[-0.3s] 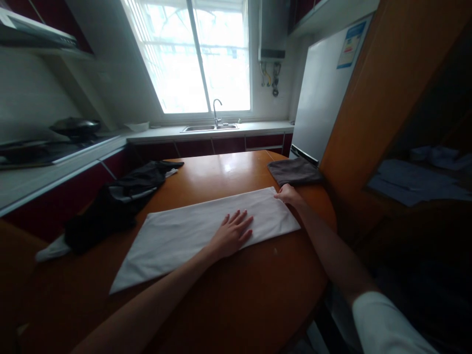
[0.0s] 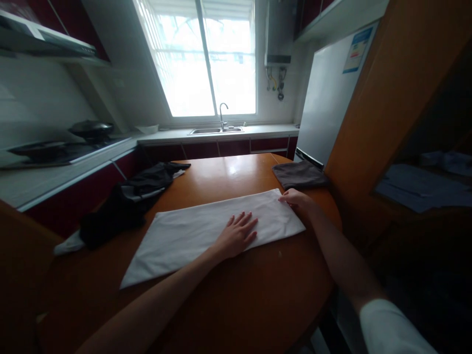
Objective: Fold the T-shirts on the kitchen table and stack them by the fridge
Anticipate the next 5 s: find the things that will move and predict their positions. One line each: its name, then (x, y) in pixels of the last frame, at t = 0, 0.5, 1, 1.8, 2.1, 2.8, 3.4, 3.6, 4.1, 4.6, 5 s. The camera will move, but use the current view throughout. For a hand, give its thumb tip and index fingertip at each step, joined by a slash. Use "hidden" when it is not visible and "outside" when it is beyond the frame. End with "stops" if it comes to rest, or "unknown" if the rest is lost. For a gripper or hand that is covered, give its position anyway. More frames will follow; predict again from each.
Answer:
white T-shirt: (214, 226) (208, 229) (201, 231) (195, 233) (188, 237) (174, 246) stops
left hand: (256, 233)/(258, 221) (248, 211)/(247, 199) (249, 217)/(245, 201) (196, 206)/(198, 187) unknown
right hand: (277, 201)/(281, 201) (259, 196)/(259, 187) (247, 206)/(246, 197) (226, 229)/(221, 217) (219, 261)/(206, 245) (225, 258)/(203, 252) (224, 259)/(198, 260) (225, 259)/(197, 260) (209, 225)/(200, 215) (212, 211)/(217, 202) (192, 262)/(185, 245)

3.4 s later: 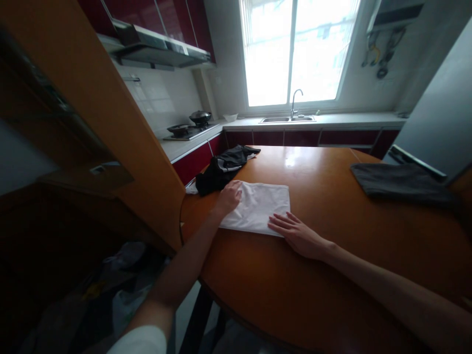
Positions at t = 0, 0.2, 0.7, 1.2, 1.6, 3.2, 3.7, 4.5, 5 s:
white T-shirt: (256, 207) (256, 207) (256, 207) (256, 207) (256, 207) (257, 207) (256, 208) (257, 191) (359, 147)
left hand: (242, 194)/(244, 184) (253, 199)/(252, 190) (253, 189)/(253, 182) unknown
right hand: (287, 236)/(267, 226) (288, 236)/(266, 226) (278, 202)/(271, 191) (278, 191)/(283, 185) (261, 226)/(256, 211) (282, 215)/(276, 216) (285, 211)/(279, 209) (280, 179)/(281, 182) (344, 150)/(341, 148)

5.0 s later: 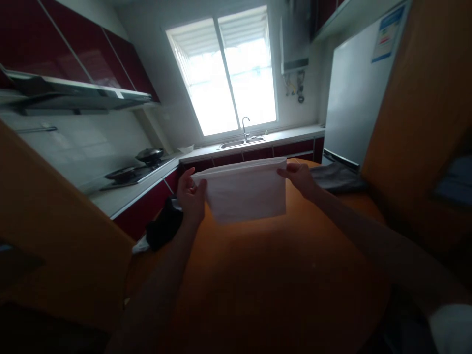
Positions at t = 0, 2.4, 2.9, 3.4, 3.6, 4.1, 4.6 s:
white T-shirt: (246, 192) (326, 175) (332, 177) stops
left hand: (207, 180)/(194, 170) (300, 165)/(296, 161) (319, 173)/(315, 168) (327, 184)/(326, 178) (307, 188)/(305, 180) (246, 210)/(247, 202) (240, 216)/(241, 212)
right hand: (276, 171)/(277, 168) (336, 157)/(341, 156) (326, 162)/(330, 159) (335, 166)/(338, 163) (318, 172)/(315, 166) (278, 206)/(270, 201) (268, 206)/(267, 202)

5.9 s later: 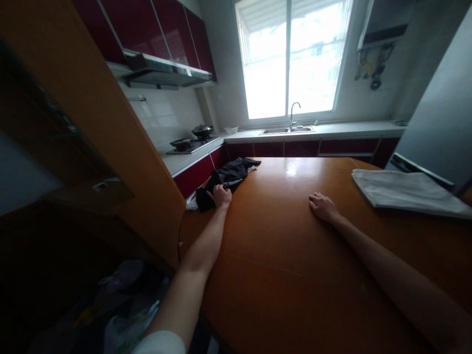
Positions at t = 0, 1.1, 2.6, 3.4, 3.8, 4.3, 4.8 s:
black Nike T-shirt: (231, 176) (244, 186) (295, 250) (294, 254) (300, 263) (309, 287) (290, 188)
left hand: (225, 190)/(226, 185) (268, 194)/(272, 188) (267, 192)/(267, 190) (259, 197)/(256, 191) (254, 208)/(251, 204) (265, 239)/(270, 208) (266, 161)/(266, 156)

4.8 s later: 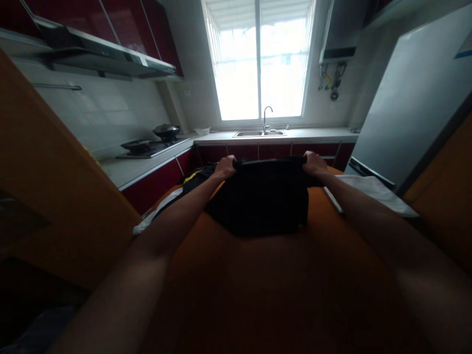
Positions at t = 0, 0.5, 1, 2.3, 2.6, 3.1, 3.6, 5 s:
black Nike T-shirt: (264, 197) (266, 171) (264, 187) (266, 206) (266, 208) (269, 222) (273, 232) (273, 232)
left hand: (237, 170)/(236, 165) (231, 177)/(233, 172) (221, 209)/(225, 205) (218, 207)/(223, 202) (218, 213)/(222, 205) (218, 230)/(216, 218) (245, 244)/(250, 228) (235, 237)/(236, 223)
right hand: (304, 167)/(303, 162) (304, 177)/(300, 176) (303, 212)/(301, 209) (296, 231)/(295, 220) (313, 219)/(316, 208) (324, 231)/(329, 220) (306, 249)/(294, 236) (326, 232)/(339, 220)

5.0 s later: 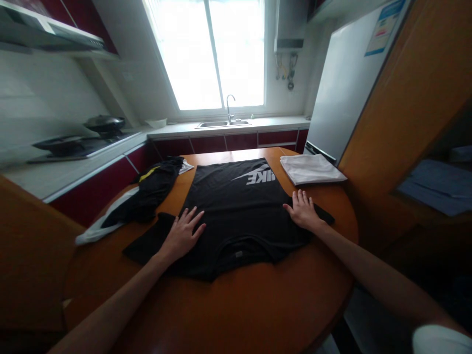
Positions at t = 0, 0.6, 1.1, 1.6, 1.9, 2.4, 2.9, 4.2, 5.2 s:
left hand: (204, 225)/(204, 212) (209, 228)/(211, 213) (212, 173)/(213, 171) (199, 168)/(201, 165) (209, 173)/(205, 169) (223, 179)/(224, 173) (233, 246)/(238, 225) (155, 228)/(154, 226) (148, 240)/(140, 242)
right hand: (284, 204)/(294, 193) (274, 204)/(272, 197) (260, 161)/(256, 166) (267, 158)/(264, 157) (256, 167)/(261, 162) (246, 172)/(246, 165) (242, 234)/(236, 219) (232, 237)/(229, 223) (233, 235)/(230, 223)

